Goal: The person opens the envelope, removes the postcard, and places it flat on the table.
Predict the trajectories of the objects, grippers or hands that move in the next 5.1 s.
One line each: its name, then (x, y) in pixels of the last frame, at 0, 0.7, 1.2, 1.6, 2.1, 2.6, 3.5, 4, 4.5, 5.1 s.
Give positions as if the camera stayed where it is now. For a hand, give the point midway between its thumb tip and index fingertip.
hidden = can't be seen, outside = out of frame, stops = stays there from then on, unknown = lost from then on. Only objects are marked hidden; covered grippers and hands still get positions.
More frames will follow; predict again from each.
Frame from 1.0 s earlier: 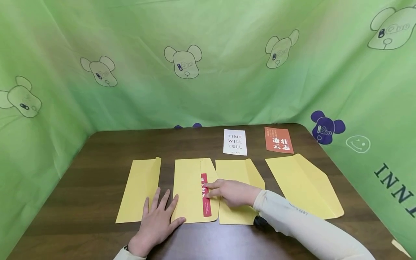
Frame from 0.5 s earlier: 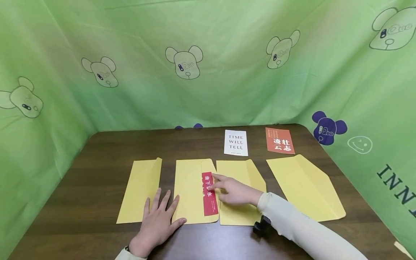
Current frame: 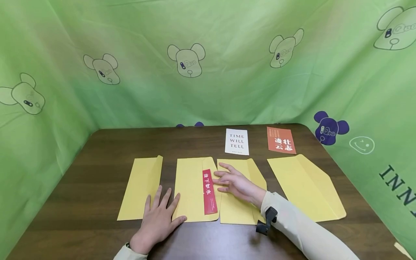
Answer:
red postcard: (209, 191) (208, 190) (211, 189) (217, 187) (224, 174) (211, 148) (206, 140) (204, 141) stops
right hand: (230, 171) (221, 187) (226, 184) (236, 179) (245, 166) (234, 146) (227, 141) (225, 141) (225, 140) (214, 142)

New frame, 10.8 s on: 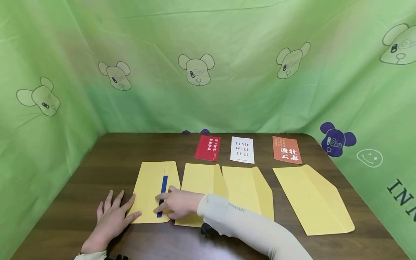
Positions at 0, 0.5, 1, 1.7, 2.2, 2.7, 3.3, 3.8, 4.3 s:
blue postcard: (162, 196) (164, 196) (164, 196) (164, 196) (164, 195) (163, 195) (163, 195) (169, 194) (180, 190)
right hand: (172, 211) (176, 213) (177, 208) (180, 176) (184, 169) (178, 188) (178, 188) (189, 186) (201, 180)

